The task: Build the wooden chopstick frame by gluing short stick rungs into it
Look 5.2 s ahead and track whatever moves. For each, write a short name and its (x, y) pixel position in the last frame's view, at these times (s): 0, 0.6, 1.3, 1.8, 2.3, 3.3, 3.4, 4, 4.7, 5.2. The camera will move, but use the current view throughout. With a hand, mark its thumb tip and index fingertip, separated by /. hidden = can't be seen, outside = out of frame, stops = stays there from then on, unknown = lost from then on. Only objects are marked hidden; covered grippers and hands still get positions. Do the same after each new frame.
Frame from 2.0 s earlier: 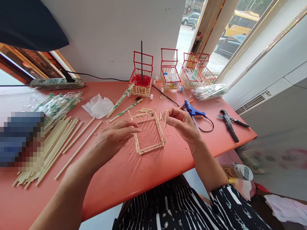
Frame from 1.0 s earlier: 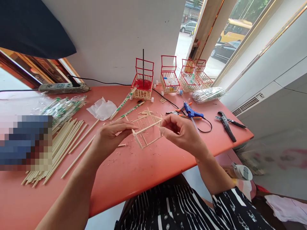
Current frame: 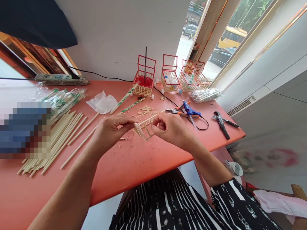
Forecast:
left hand: (136, 124)/(139, 124) (136, 124)/(138, 124) (137, 125)/(138, 127) (137, 125)/(138, 128) (137, 125)/(137, 129) (142, 124)/(144, 122) stops
right hand: (157, 129)/(155, 128) (159, 128)/(158, 128) (157, 126)/(156, 128) (157, 126)/(157, 128) (156, 126)/(155, 127) (154, 125)/(154, 127) (153, 125)/(154, 127) (153, 125)/(153, 127) (152, 124)/(153, 128) (150, 124)/(152, 129)

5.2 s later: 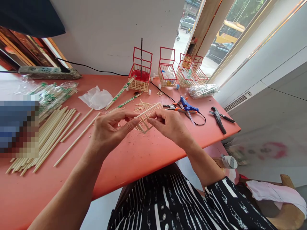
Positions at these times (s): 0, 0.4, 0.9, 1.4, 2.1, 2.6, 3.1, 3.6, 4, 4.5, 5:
square wooden chopstick frame: (147, 118) (147, 119) (147, 119) (147, 118) (147, 119) (147, 119) (147, 118) (147, 119) (146, 118) (148, 111) (151, 106)
right hand: (148, 120)/(150, 124) (149, 119)/(149, 123) (149, 119)/(152, 124) (150, 118)/(152, 124) (150, 118)/(150, 124) (149, 119)/(148, 124) (149, 118)/(148, 123) (148, 120)/(147, 123) (154, 115)/(156, 120) (149, 132)/(146, 132) (150, 122)/(147, 121)

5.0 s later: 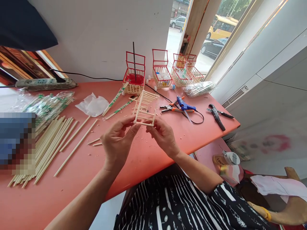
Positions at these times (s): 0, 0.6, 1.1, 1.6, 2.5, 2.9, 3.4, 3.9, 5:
square wooden chopstick frame: (145, 109) (147, 111) (150, 113) (149, 111) (147, 112) (147, 113) (150, 111) (153, 113) (158, 128)
left hand: (140, 122)/(136, 117) (140, 106)/(142, 106) (152, 116)/(152, 120) (152, 117)/(152, 124) (151, 117)/(146, 129) (151, 118)/(146, 128) (151, 114)/(149, 121) (153, 115)/(151, 124) (121, 123)/(125, 121)
right hand: (145, 125)/(144, 124) (158, 119)/(154, 122) (163, 122)/(154, 123) (153, 116)/(154, 121) (151, 115)/(156, 125) (149, 115)/(155, 125) (161, 104)/(154, 119) (180, 90)/(182, 64) (174, 128)/(172, 114)

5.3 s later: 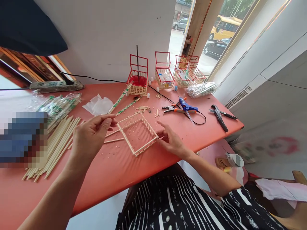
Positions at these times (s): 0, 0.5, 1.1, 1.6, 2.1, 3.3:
short wooden stick rung: hidden hidden hidden hidden (148, 109) (133, 117)
left hand: (113, 120)/(116, 118) (103, 105)/(107, 101) (102, 108)/(103, 103) (102, 107)/(105, 103) (106, 108)/(109, 104) (135, 120)/(135, 115)
right hand: (156, 140)/(156, 122) (155, 111)/(160, 113) (146, 103)/(147, 106) (145, 101)/(147, 103) (148, 104)/(147, 106) (131, 119)/(138, 123)

